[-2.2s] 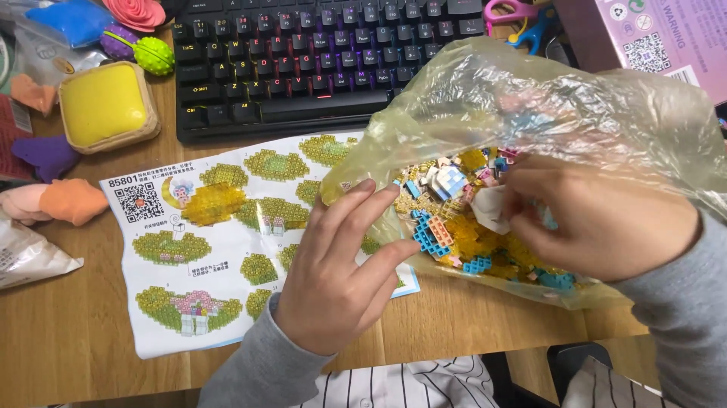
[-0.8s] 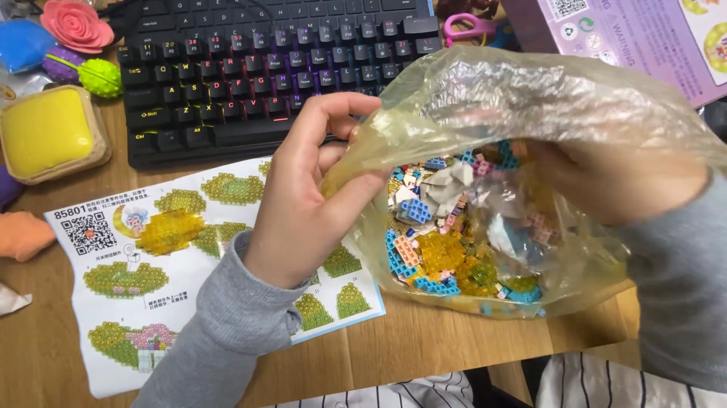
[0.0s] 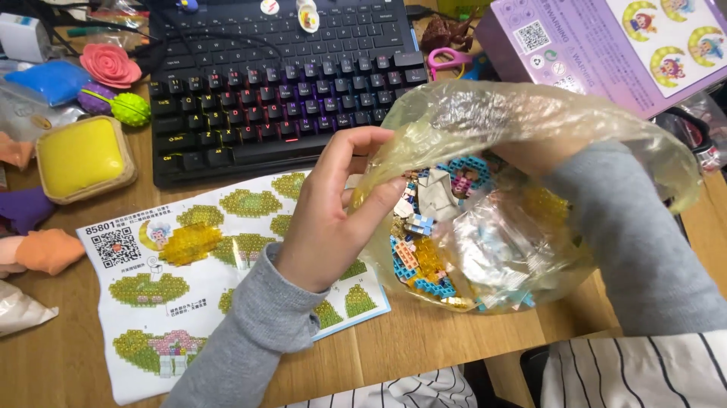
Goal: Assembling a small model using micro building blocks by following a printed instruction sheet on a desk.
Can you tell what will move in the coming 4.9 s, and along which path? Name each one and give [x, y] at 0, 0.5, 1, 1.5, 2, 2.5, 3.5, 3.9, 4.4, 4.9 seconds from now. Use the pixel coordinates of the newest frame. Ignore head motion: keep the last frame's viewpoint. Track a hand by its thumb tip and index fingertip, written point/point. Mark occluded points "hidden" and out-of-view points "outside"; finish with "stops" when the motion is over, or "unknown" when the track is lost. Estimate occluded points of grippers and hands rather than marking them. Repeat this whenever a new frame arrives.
yellowish plastic bag of micro blocks: [517, 193] [532, 210] [343, 222] stops
translucent yellow block assembly with a long arm: hidden [483, 221] [269, 344] [219, 322] [264, 293] [271, 284] [272, 289] [237, 307] [241, 306] [252, 304]
left hand: [401, 183]/[393, 142] [397, 179]/[395, 141] [256, 360]/[252, 324] [198, 334]/[214, 309] [231, 317]/[245, 304] [245, 316]/[241, 290] [231, 309]/[250, 304] [220, 298]/[235, 303] [224, 296]/[250, 296] [223, 292]/[258, 306]
right hand: [502, 116]/[476, 110] [494, 222]/[465, 187] [306, 344]/[301, 322] [265, 324]/[253, 310] [294, 306]/[266, 253] [285, 303]/[276, 248] [283, 311]/[300, 255] [259, 340]/[275, 299] [271, 314]/[285, 293] [279, 295]/[277, 284]

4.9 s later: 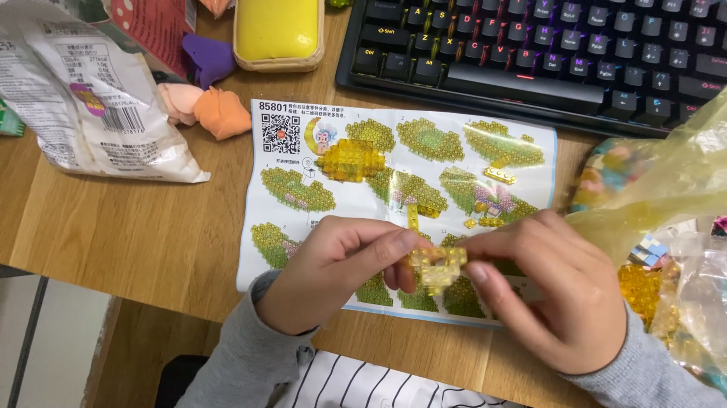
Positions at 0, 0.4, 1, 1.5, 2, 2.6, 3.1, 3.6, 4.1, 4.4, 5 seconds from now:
translucent yellow block assembly with a long arm: [433, 263] [424, 263] [441, 282] [431, 272] [423, 263] [444, 255] [480, 214] [476, 223] [463, 246] stops
printed instruction sheet: [399, 212] [399, 212] [399, 212] [399, 212] [399, 212] [401, 213] [419, 216] stops
left hand: [410, 238]/[429, 265] [413, 236]/[426, 277] [409, 268]/[448, 278] [417, 258]/[443, 281] [434, 284]/[399, 311] [404, 272]/[392, 204] [427, 318]/[400, 218] [450, 268]/[470, 184] [451, 277]/[417, 233] [451, 274]/[411, 233] [459, 280]/[408, 233]
right hand: [476, 269]/[468, 252] [452, 293]/[459, 279] [462, 315]/[465, 283] [455, 308]/[460, 282] [475, 284]/[477, 243] [479, 257]/[479, 240] [523, 212]/[525, 191] [518, 230]/[515, 205] [507, 255]/[502, 229] [507, 255]/[500, 230] [506, 244]/[503, 222]

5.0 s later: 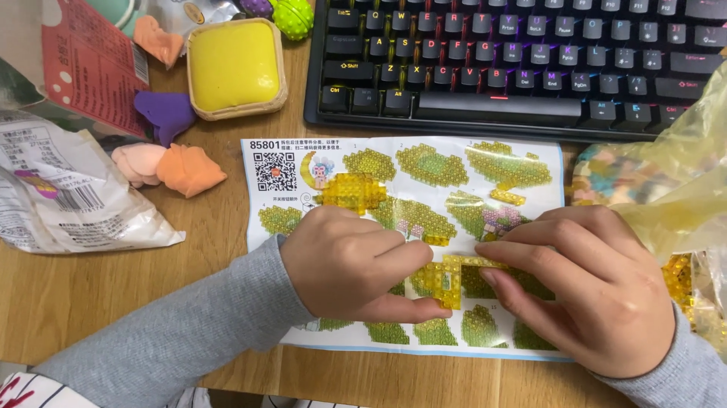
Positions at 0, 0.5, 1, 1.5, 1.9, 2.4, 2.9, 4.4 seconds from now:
translucent yellow block assembly with a long arm: [448, 277] [448, 277] [448, 277] [448, 271] [449, 270] [449, 268] [461, 255] [468, 279]
left hand: [448, 312]/[390, 269] [446, 309]/[411, 262] [445, 305]/[414, 258] [441, 296]/[421, 252] [443, 296]/[429, 248] [442, 293]/[429, 247] [441, 290]/[430, 247] [451, 287]/[446, 265]
right hand: [491, 269]/[484, 247] [492, 272]/[485, 249] [490, 270]/[485, 247] [492, 266]/[487, 246] [492, 264]/[487, 244] [494, 265]/[489, 246] [506, 256]/[505, 241] [485, 295]/[488, 267]

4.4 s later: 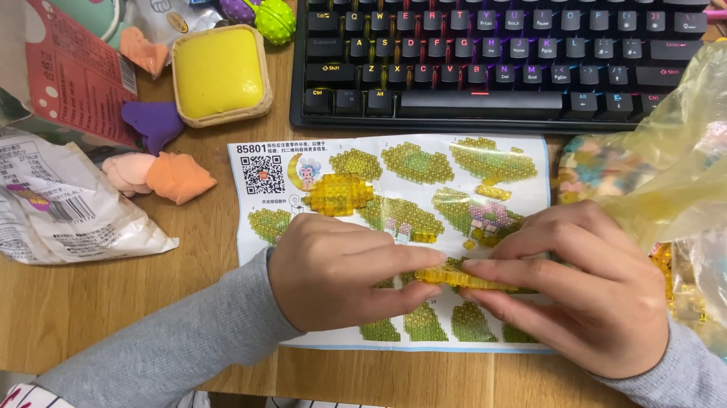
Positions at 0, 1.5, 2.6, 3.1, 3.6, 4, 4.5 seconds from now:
translucent yellow block assembly with a long arm: [454, 278] [442, 283] [434, 282] [433, 278] stops
left hand: [438, 286]/[432, 265] [440, 340]/[440, 243] [443, 328]/[433, 255] [436, 309]/[435, 250] [435, 313]/[433, 252] [436, 309]/[430, 253] [432, 308]/[430, 252]
right hand: [472, 293]/[474, 265] [467, 281]/[468, 258] [474, 281]/[474, 258] [477, 283]/[481, 257] [475, 277]/[475, 252] [476, 277]/[467, 248] [477, 275]/[467, 248]

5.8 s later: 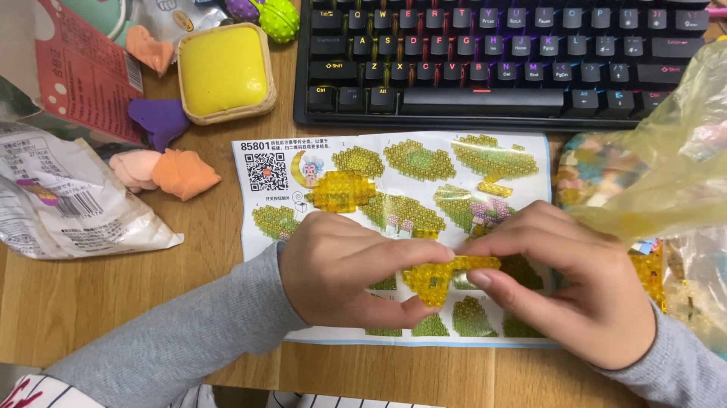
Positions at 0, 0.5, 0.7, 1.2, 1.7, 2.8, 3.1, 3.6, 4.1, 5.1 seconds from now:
translucent yellow block assembly with a long arm: [437, 277] [436, 278] [435, 279] [426, 279] [411, 238] [366, 258] [374, 264] [377, 263] [379, 262] [383, 268]
left hand: [432, 295]/[441, 256] [437, 301]/[438, 251] [435, 302]/[440, 252] [434, 312]/[435, 255] [415, 269]/[418, 221] [373, 284]/[363, 233] [377, 289]/[365, 238] [380, 290]/[369, 235] [386, 294]/[371, 233] [390, 297]/[389, 230]
right hand: [475, 280]/[465, 255] [467, 282]/[461, 254] [471, 280]/[468, 240] [462, 281]/[463, 245] [534, 313]/[546, 267] [454, 257]/[465, 158] [427, 256]/[426, 211] [435, 227]/[453, 214] [435, 229]/[441, 183] [420, 216]/[398, 165]

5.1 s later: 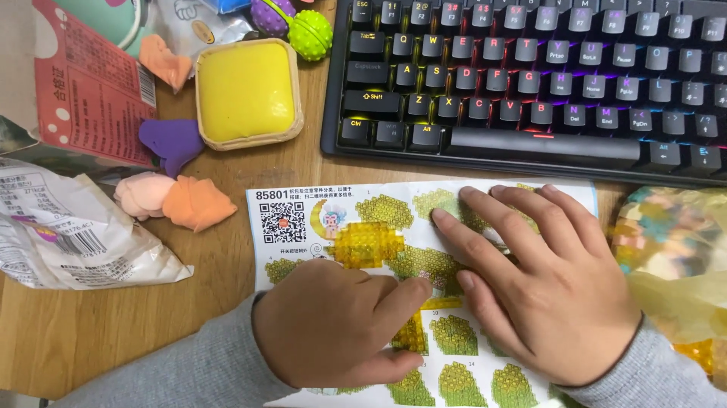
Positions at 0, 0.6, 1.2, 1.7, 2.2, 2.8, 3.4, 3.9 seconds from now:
left hand: [418, 357]/[421, 282] [418, 354]/[429, 262] [418, 352]/[430, 261] [416, 358]/[432, 265] [416, 357]/[433, 246] [416, 358]/[433, 249] [417, 357]/[417, 277] [417, 354]/[401, 291]
right hand: [462, 278]/[439, 216] [456, 290]/[424, 218] [470, 284]/[453, 214] [474, 251]/[489, 185] [501, 228]/[485, 200] [499, 225]/[468, 221] [501, 224]/[469, 225] [540, 223]/[518, 188]

